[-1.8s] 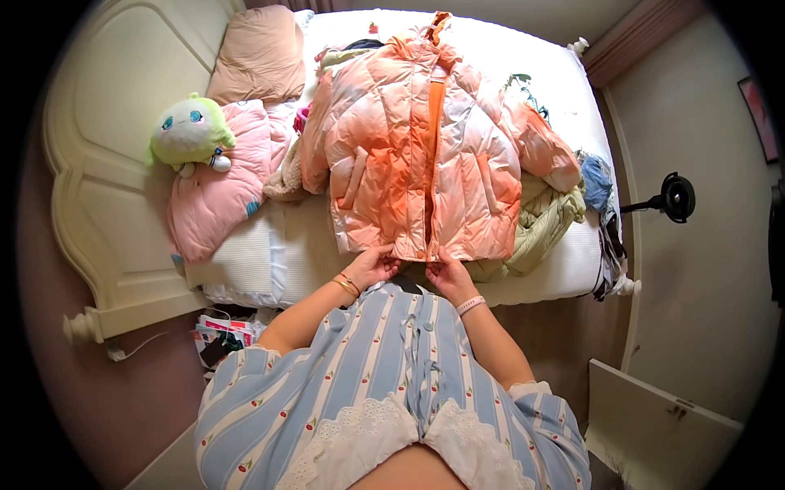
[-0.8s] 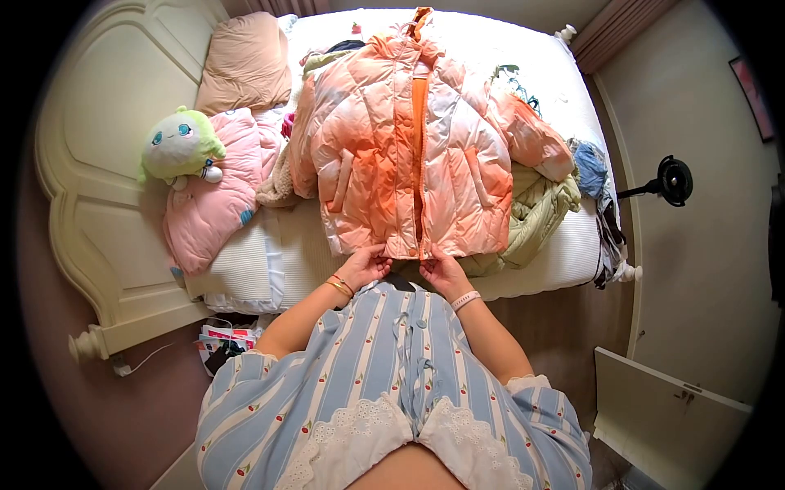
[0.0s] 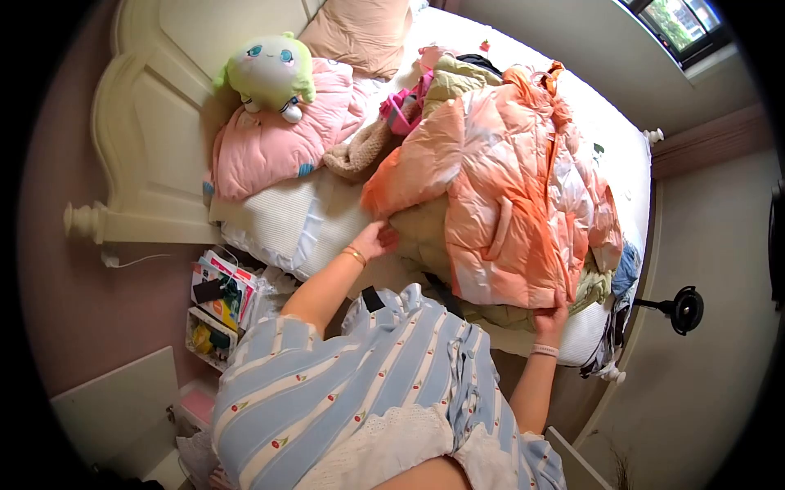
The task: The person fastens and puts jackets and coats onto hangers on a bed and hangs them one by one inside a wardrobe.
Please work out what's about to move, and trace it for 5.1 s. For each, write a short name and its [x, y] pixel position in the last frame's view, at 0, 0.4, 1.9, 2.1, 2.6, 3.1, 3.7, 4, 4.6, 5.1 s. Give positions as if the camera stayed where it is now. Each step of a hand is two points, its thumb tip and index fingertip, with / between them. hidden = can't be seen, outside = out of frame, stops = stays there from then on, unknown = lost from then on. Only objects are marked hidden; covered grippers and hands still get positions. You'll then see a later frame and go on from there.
orange and white puffer jacket on a pink hanger: [515, 194] [516, 192] [511, 197] [511, 196] [523, 201] [518, 201] [505, 213] [520, 223] [558, 205] outside
left hand: [384, 217]/[392, 224] [345, 183]/[351, 187] [310, 234]/[308, 190] [364, 258]/[359, 232] [345, 211]/[325, 200] [362, 156]/[361, 152] [453, 202]/[453, 187] [496, 152]/[497, 130] [534, 93]/[525, 98] unknown
right hand: [559, 288]/[557, 280] [551, 288]/[547, 285] [515, 294]/[514, 296] [513, 295]/[512, 298] [499, 315]/[497, 313] [544, 309]/[536, 306] [480, 322]/[478, 321] [482, 335]/[481, 334] [535, 340]/[531, 338] [515, 337]/[511, 338]

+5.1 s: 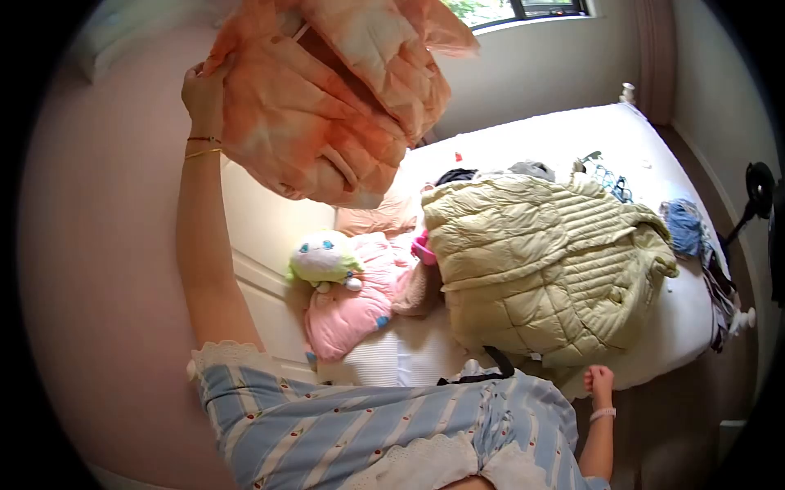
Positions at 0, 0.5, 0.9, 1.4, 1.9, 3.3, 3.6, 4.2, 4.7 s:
orange and white puffer jacket on a pink hanger: [331, 98] [250, 198] [229, 233] [293, 197] [266, 292] [412, 201] [498, 246] [527, 315] [491, 325]
left hand: [227, 55]/[219, 66] [154, 145]/[145, 157] [143, 178]/[136, 186] [137, 171]/[144, 171] [174, 144]/[176, 147] [297, 142]/[288, 140] [421, 228]/[414, 219] [475, 328]/[469, 326] [451, 343]/[436, 341]
right hand: [593, 366]/[590, 369] [579, 391]/[577, 394] [591, 404]/[590, 407] [578, 342]/[580, 341] [440, 414]/[423, 384] [607, 312]/[605, 301] [607, 307]/[623, 280] [563, 342]/[553, 353] [513, 369]/[514, 339]

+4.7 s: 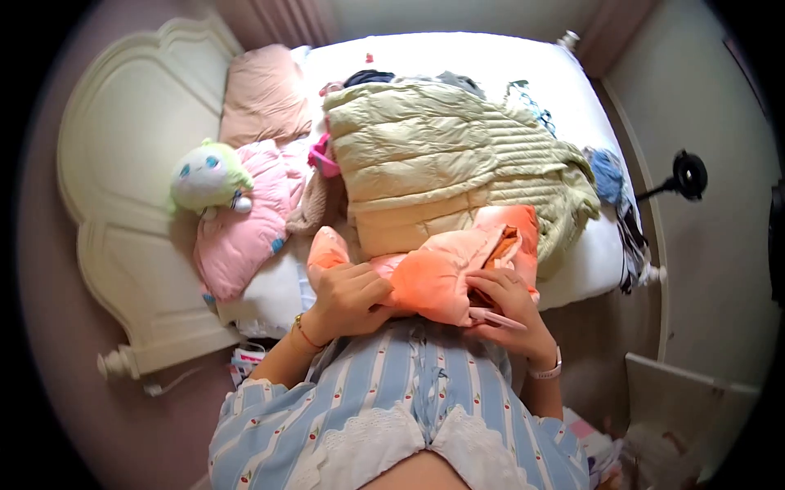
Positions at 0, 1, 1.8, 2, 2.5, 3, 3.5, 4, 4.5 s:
orange and white puffer jacket on a pink hanger: [448, 272] [501, 309] [569, 231] [552, 247] [625, 230] [619, 251] [576, 336] [571, 353] [622, 343]
light green puffer coat: [442, 165] [465, 178] [542, 153] [519, 169] [547, 202] [510, 234] [423, 360] [425, 373] [401, 390]
left hand: [398, 296]/[381, 297] [433, 225]/[432, 210] [529, 108]/[518, 107] [468, 190]/[456, 200] [571, 239]/[581, 207] [543, 302]/[546, 287] [480, 459]/[470, 461] [446, 423]/[425, 426] [449, 330]/[431, 321]
right hand: [476, 323]/[475, 288] [504, 368]/[517, 356] [595, 206]/[588, 211] [585, 194]/[578, 193] [604, 247]/[605, 242] [629, 259]/[624, 250] [528, 255]/[513, 256] [593, 218]/[582, 190] [663, 251]/[664, 220]

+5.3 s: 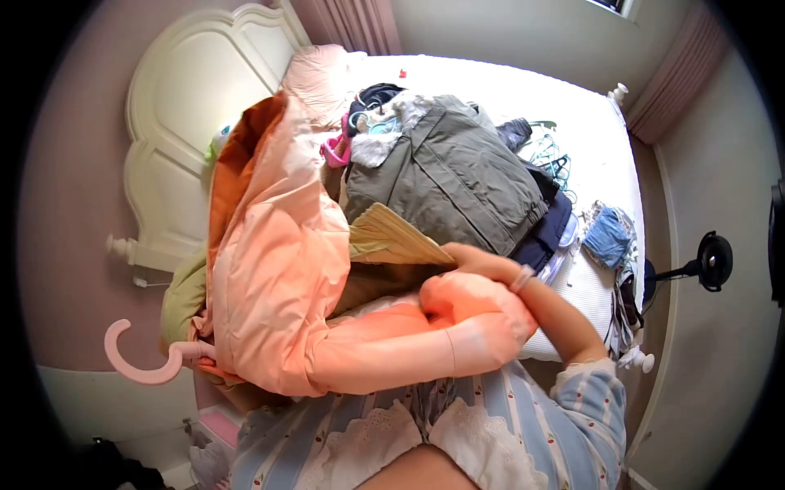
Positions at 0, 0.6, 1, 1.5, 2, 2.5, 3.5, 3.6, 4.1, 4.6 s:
orange and white puffer jacket on a pink hanger: [319, 300] [310, 243] [399, 190] [456, 66] [482, 144] [466, 155] stops
light green puffer coat: [380, 251] [440, 155] [545, 170] [490, 171] [448, 161] [419, 180] [458, 191] stops
left hand: [229, 310]/[218, 296] [177, 318]/[164, 307] [236, 184]/[226, 170] [388, 26]/[379, 25] [447, 189]/[444, 164] [424, 265]/[417, 258] [408, 166]/[415, 161] [409, 166]/[415, 160] [466, 279]/[455, 295] [442, 295]/[440, 310]
right hand: [437, 281]/[423, 258] [580, 110]/[574, 86] [712, 261]/[738, 237] [468, 211]/[473, 164] [479, 223]/[478, 211] [541, 227]/[546, 223] [461, 270]/[453, 266] [463, 280]/[461, 271] [465, 285]/[463, 284] [446, 292]/[445, 289]

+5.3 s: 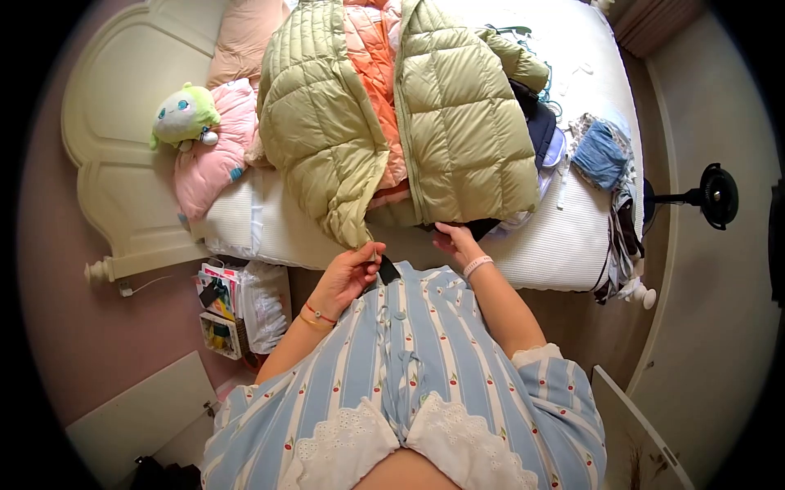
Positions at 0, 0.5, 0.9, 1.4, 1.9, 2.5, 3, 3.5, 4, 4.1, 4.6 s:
light green puffer coat: [399, 122] [401, 125] [397, 127] [391, 131] [385, 131] [385, 130] [384, 130] [386, 134] [383, 135] [378, 134] [357, 113]
left hand: [368, 244]/[380, 248] [414, 227]/[423, 229] [420, 223]/[429, 226] [415, 221]/[425, 223] [404, 211]/[414, 224] [406, 218]/[407, 231] [412, 233]/[411, 247] [416, 243]/[413, 258] [416, 249]/[413, 263] [415, 251]/[412, 264] [368, 265]/[358, 275]
right hand: [436, 225]/[437, 224] [426, 238]/[423, 240] [433, 241]/[426, 254] [430, 242]/[426, 253] [427, 225]/[426, 227] [424, 226]/[422, 226] [425, 225]/[423, 225] [434, 239]/[430, 252] [429, 247]/[426, 242] [426, 244]/[424, 241] [375, 125]/[373, 125]

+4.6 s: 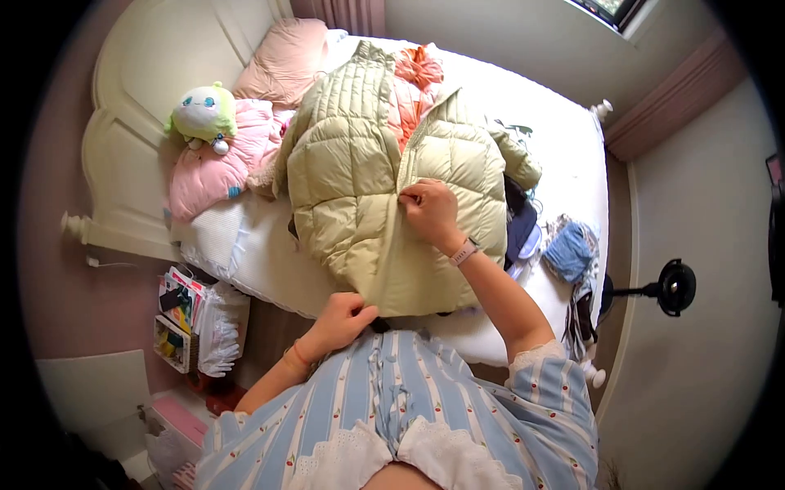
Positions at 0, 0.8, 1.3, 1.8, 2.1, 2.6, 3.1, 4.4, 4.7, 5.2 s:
orange and white puffer jacket on a pink hanger: [413, 92] [413, 92] [413, 92] [413, 92] [413, 92] [413, 92] [413, 92] [401, 194] [396, 263] [358, 312]
light green puffer coat: [399, 184] [397, 207] [394, 202] [393, 193] [399, 198] [390, 191] [383, 176] [342, 258] [459, 293] [381, 290]
left hand: [377, 314]/[362, 321] [394, 260]/[385, 249] [374, 237]/[373, 239] [393, 288]/[380, 293] [397, 296]/[383, 300] [389, 334]/[368, 337] [368, 346]/[350, 346] [402, 223]/[419, 194] [405, 250]/[433, 216] [367, 285]/[379, 283]
right hand: [408, 198]/[406, 197] [403, 265]/[400, 262] [398, 267]/[397, 266] [395, 268]/[394, 265] [407, 223]/[406, 219] [405, 137]/[403, 138] [425, 77]/[424, 76] [384, 354]/[406, 345] [353, 391]/[363, 380] [410, 254]/[413, 247]

